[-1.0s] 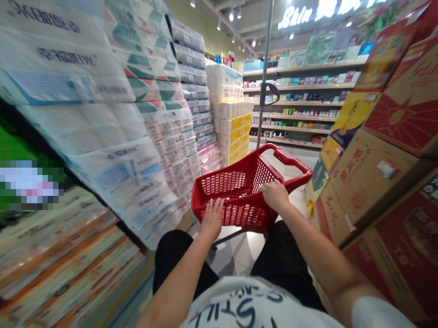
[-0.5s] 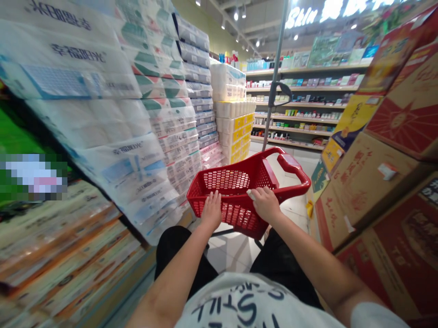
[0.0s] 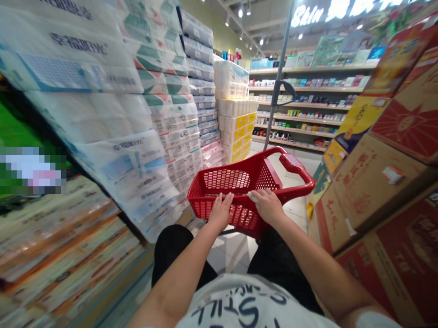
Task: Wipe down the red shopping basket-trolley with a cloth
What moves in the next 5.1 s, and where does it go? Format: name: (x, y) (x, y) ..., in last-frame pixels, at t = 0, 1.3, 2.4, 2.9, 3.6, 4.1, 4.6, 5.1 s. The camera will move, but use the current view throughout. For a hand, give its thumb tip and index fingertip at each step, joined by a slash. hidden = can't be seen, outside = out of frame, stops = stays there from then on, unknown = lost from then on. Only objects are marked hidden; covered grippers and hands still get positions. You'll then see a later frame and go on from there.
small whitish cloth: (252, 196) (259, 198) (251, 203) (243, 214) (243, 219) (253, 195) (266, 188) (276, 185)
right hand: (258, 199)/(251, 194) (267, 203)/(259, 199) (258, 209)/(252, 204) (249, 219)/(244, 213) (246, 221)/(243, 217) (260, 201)/(254, 193) (269, 194)/(264, 186) (281, 192)/(276, 184)

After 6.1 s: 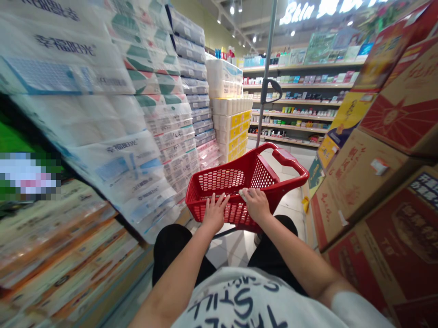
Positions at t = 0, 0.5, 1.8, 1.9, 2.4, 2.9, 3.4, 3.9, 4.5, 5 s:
small whitish cloth: (243, 193) (231, 196) (240, 192) (242, 194) (264, 184) (255, 188) (227, 198) (248, 192) (269, 185) (249, 191)
right hand: (246, 198)/(242, 191) (235, 204)/(231, 193) (248, 196)/(239, 190) (251, 196)/(242, 190) (267, 190)/(262, 183) (257, 194)/(252, 187) (231, 201)/(225, 199) (253, 195)/(246, 193) (274, 189)/(270, 182) (253, 198)/(246, 190)

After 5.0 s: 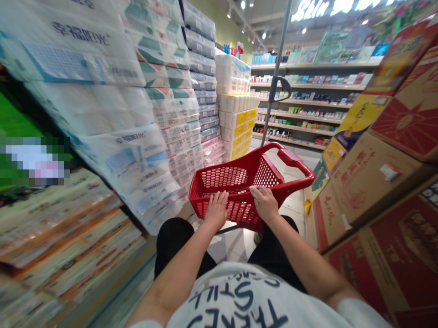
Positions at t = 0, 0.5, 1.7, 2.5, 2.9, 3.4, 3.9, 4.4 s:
small whitish cloth: (253, 190) (267, 194) (268, 193) (244, 212) (246, 213) (246, 215) (247, 210) (259, 207)
right hand: (257, 196)/(250, 188) (271, 199)/(267, 192) (270, 198)/(266, 192) (247, 215)/(243, 210) (249, 215)/(246, 213) (250, 219)/(246, 217) (250, 215)/(247, 211) (263, 210)/(259, 203)

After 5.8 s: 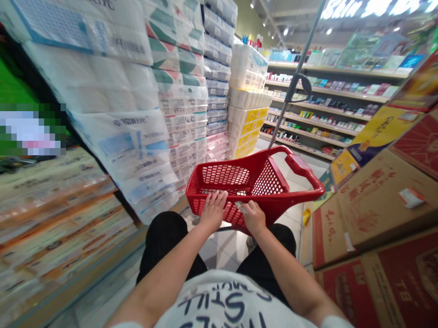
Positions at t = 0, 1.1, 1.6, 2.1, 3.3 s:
small whitish cloth: (240, 205) (293, 184) (258, 213) (250, 209) (240, 225)
left hand: (224, 209)/(227, 194) (218, 204)/(225, 190) (238, 202)/(246, 188) (235, 202)/(245, 189) (232, 210)/(240, 194)
right hand: (246, 208)/(242, 205) (294, 188)/(295, 185) (266, 217)/(259, 209) (257, 212)/(250, 206) (247, 230)/(240, 221)

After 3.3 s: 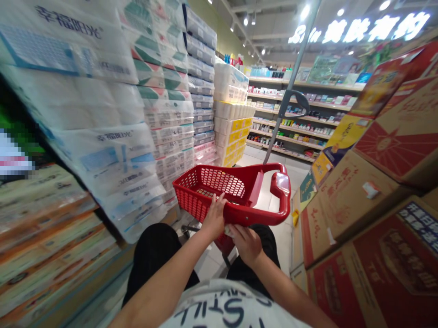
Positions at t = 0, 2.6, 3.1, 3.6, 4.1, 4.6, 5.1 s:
red shopping basket-trolley: (233, 196) (230, 187) (231, 186) (230, 185) (232, 186) (227, 187) (224, 185)
small whitish cloth: (229, 230) (206, 207) hidden hidden (209, 206) hidden hidden
left hand: (221, 216)/(228, 200) (210, 204)/(209, 203) unknown
right hand: (236, 234)/(229, 226) (234, 196)/(235, 206) (236, 198)/(236, 206) (239, 200)/(238, 207) (224, 209)/(219, 198) (225, 212)/(219, 200) (224, 208)/(217, 198)

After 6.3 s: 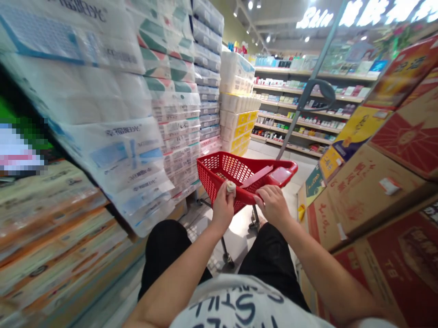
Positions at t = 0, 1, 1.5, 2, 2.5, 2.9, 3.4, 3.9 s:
red shopping basket-trolley: (241, 180) (261, 184) (257, 182) (254, 187) stops
small whitish cloth: (231, 189) (237, 201) (256, 184) (240, 174) hidden hidden hidden (220, 188)
left hand: (232, 193)/(230, 182) (238, 198)/(235, 190) (238, 196)/(231, 182) (211, 182)/(217, 180) (209, 186)/(217, 182) (211, 188)/(216, 182) (217, 190)/(217, 184) (214, 190)/(217, 185)
right hand: (255, 195)/(255, 194) (233, 197)/(230, 177) (244, 187)/(243, 189) (235, 179)/(235, 168) (215, 183)/(218, 188) (214, 185)/(217, 183) (216, 192)/(216, 188) (217, 199)/(214, 192)

